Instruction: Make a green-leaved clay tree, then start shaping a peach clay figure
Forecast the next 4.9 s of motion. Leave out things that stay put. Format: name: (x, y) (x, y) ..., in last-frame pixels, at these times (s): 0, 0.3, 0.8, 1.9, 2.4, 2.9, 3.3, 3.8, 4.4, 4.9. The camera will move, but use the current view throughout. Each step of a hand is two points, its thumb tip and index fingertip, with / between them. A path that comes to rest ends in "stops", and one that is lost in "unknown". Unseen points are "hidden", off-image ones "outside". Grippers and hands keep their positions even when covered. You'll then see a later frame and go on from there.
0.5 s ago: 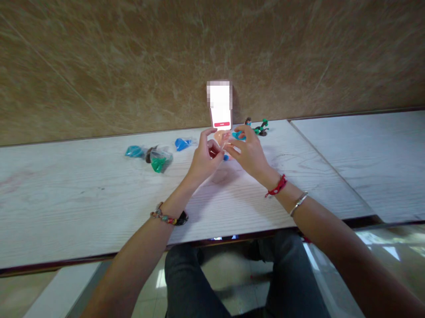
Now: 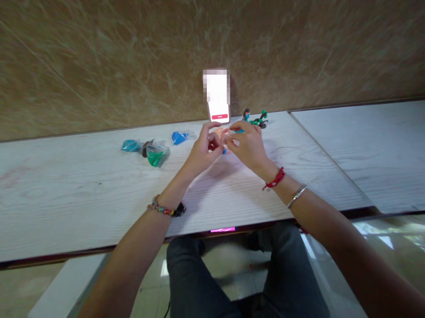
clear plastic bag of peach clay: (221, 136) (206, 132) hidden hidden (198, 141) stops
left hand: (224, 148)/(223, 127) (204, 137)/(203, 126) (227, 146)/(222, 142) (225, 143)/(220, 147) (225, 143)/(218, 149) (229, 152)/(225, 155) (226, 152)/(223, 148) (222, 145)/(220, 149) (225, 140)/(219, 151) (205, 142)/(203, 137)
right hand: (226, 139)/(224, 143) (228, 134)/(229, 138) (232, 145)/(238, 152) (220, 140)/(228, 150) (226, 133)/(227, 143) (239, 121)/(239, 131) (239, 118)/(233, 129) (226, 142)/(225, 138) (219, 146)/(221, 150) (225, 135)/(230, 140)

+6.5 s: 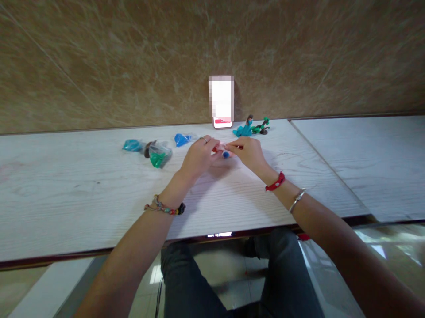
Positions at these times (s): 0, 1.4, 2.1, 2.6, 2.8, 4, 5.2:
clear plastic bag of peach clay: (220, 148) (232, 145) (228, 145) (229, 153) (229, 153) (231, 144) (231, 147)
left hand: (221, 151)/(221, 148) (223, 149)/(227, 138) (218, 149)/(225, 139) (228, 152)/(226, 148) (228, 152)/(226, 147) (230, 147)/(228, 154) (231, 145)/(227, 152)
right hand: (226, 147)/(226, 152) (235, 143)/(236, 150) (231, 147)/(230, 153) (228, 155)/(229, 160) (228, 156)/(229, 160) (232, 145)/(231, 149) (228, 148)/(231, 156)

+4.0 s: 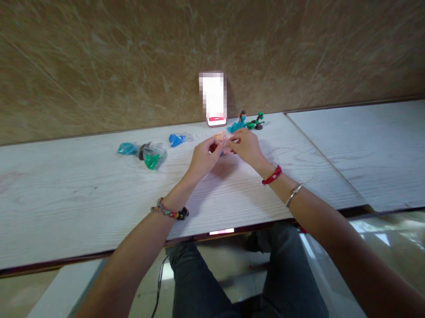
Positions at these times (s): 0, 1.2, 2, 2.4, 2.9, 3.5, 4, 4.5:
left hand: (223, 145)/(221, 152) (223, 142)/(220, 150) (226, 147)/(221, 139) (229, 152)/(224, 141) (229, 153)/(224, 145) (219, 144)/(212, 135) (221, 148)/(218, 140) (220, 143)/(217, 138)
right hand: (226, 143)/(225, 146) (221, 145)/(225, 153) (222, 141)/(226, 150) (224, 145)/(227, 152) (223, 147)/(228, 155) (226, 142)/(229, 150) (222, 151)/(225, 154) (223, 142)/(225, 148)

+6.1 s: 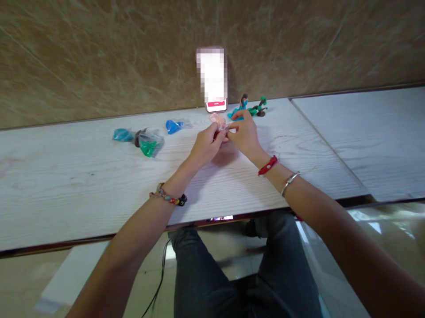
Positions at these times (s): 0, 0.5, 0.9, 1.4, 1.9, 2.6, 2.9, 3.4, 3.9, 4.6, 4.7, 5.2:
clear plastic bag of peach clay: (219, 124) (220, 126) (217, 130) (220, 130) (219, 133) (191, 129) (189, 131) (193, 128) (212, 129) (209, 126) stops
small piece of peach clay: hidden hidden hidden hidden hidden (247, 111) (251, 123) hidden hidden hidden hidden (245, 109)
left hand: (225, 131)/(221, 139) (214, 124)/(212, 122) (213, 129)/(213, 130) (214, 134)/(210, 141) (216, 139)/(209, 143) (189, 133)/(183, 128) (188, 131)/(183, 124) (196, 132)/(196, 122) (212, 132)/(216, 118) (209, 133)/(212, 116) stops
right hand: (224, 131)/(223, 131) (224, 129)/(225, 132) (218, 136)/(221, 138) (223, 130)/(225, 133) (219, 133)/(225, 135) (247, 108)/(245, 106) (244, 126)/(244, 125) (237, 122)/(232, 118) (228, 127)/(226, 128) (232, 116)/(235, 120) (227, 122)/(232, 123) (242, 104)/(241, 107)

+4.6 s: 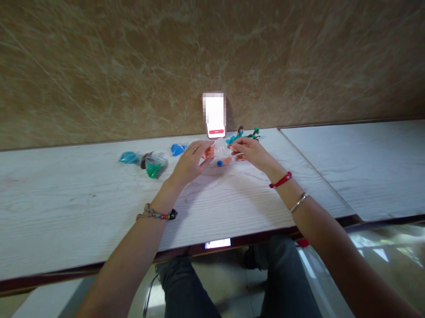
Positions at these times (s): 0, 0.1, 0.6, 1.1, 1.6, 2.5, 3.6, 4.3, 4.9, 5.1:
clear plastic bag of peach clay: (212, 152) (212, 152) (210, 152) (197, 141) (204, 145) (216, 159) (223, 158) (216, 167) stops
small piece of peach clay: hidden hidden (243, 138) (244, 149) hidden hidden hidden hidden hidden hidden
left hand: (212, 158)/(215, 144) (212, 158)/(215, 144) (211, 157)/(213, 145) (202, 146)/(199, 133) (201, 143)/(203, 135) (213, 155)/(219, 148) (217, 161)/(220, 149) (215, 154)/(215, 157) (218, 156)/(217, 160) (219, 156)/(218, 160)
right hand: (232, 144)/(234, 147) (228, 149)/(232, 150) (240, 135)/(239, 137) (240, 148)/(237, 148) (236, 159)/(237, 159) (229, 155)/(224, 146) (235, 148)/(236, 153) (227, 157)/(227, 161) (225, 156)/(225, 159) (224, 158)/(224, 160)

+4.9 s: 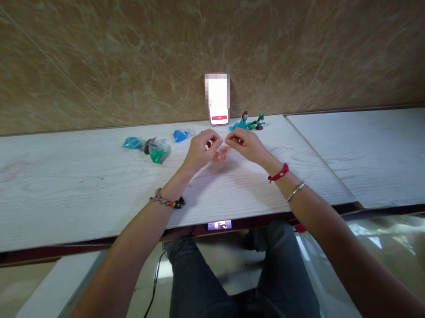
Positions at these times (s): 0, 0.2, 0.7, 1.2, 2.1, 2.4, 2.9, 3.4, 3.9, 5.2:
clear plastic bag of peach clay: (220, 154) (219, 154) (217, 154) (184, 141) hidden hidden hidden (173, 150) stops
left hand: (220, 141)/(219, 146) (221, 141)/(220, 145) (217, 140)/(215, 145) (176, 129)/(176, 132) (192, 136)/(194, 124) (200, 136)/(206, 129) (199, 138)/(206, 136) (203, 141)/(210, 141) (202, 141)/(210, 142) (203, 144)/(210, 145)
right hand: (227, 141)/(227, 145) (226, 144)/(226, 146) (228, 144)/(227, 148) (241, 146)/(239, 137) (244, 144)/(245, 147) (243, 155)/(238, 148) (249, 155)/(244, 146) (245, 160)/(236, 155) (247, 152)/(242, 147) (243, 167)/(236, 161)

